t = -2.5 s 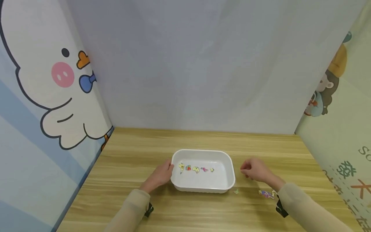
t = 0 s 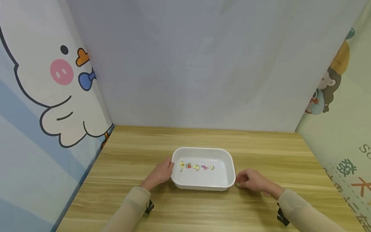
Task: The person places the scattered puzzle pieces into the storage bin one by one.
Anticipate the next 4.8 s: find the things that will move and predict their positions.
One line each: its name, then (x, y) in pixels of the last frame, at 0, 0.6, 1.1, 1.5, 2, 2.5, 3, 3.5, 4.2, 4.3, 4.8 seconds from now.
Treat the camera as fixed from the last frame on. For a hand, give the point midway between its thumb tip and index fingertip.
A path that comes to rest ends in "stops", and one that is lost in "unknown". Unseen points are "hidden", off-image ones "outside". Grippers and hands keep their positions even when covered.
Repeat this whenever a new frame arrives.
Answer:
small green puzzle piece: (238, 184) (240, 171) (241, 165) (233, 160) (225, 159) (220, 159) (218, 162) hidden hidden hidden hidden
right hand: (232, 180) (235, 170) (235, 160) (229, 156) (221, 155) (216, 156) (214, 159) stops

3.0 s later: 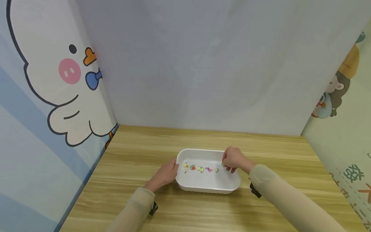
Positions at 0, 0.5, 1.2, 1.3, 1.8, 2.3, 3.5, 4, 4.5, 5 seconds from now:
right hand: (219, 161) (219, 164) (217, 163) (217, 163) (217, 163) (222, 160) (247, 168) (254, 175) (262, 187) (264, 192)

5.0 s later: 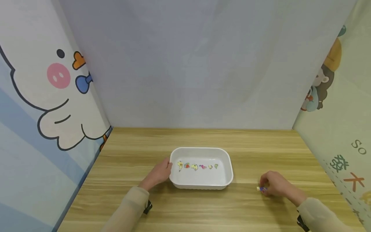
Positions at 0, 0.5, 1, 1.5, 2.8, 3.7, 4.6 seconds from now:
purple and pink puzzle piece: (263, 189) (262, 190) (260, 191) (257, 186) (226, 162) (208, 164) (192, 170)
right hand: (256, 187) (254, 186) (252, 185) (249, 180) (222, 158) (203, 159) (189, 166)

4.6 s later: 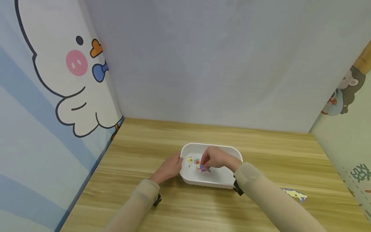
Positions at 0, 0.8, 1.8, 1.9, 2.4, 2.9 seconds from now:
purple and pink puzzle piece: (203, 168) (197, 173) (197, 177) stops
right hand: (200, 164) (194, 168) (194, 166) (195, 166) (204, 163) (236, 161)

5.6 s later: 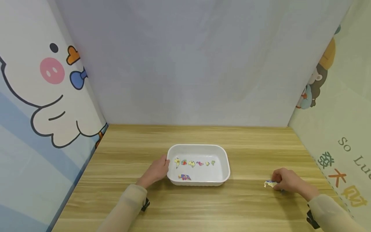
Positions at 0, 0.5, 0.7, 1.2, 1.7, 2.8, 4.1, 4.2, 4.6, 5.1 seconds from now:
large yellow and blue puzzle piece: (273, 184) (274, 186) (275, 186) (273, 183) (267, 174) (245, 160) (218, 159) (216, 158) (211, 163) (206, 168)
right hand: (266, 181) (267, 182) (266, 180) (265, 175) (258, 168) (237, 154) (213, 152) (211, 153) (206, 157) (202, 162)

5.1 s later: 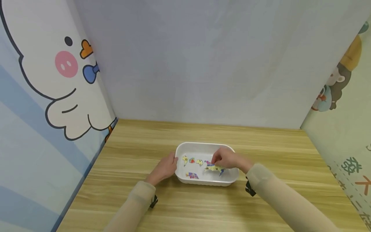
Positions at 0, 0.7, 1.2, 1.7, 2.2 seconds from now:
large yellow and blue puzzle piece: (214, 168) (213, 174) stops
right hand: (210, 161) (210, 167) stops

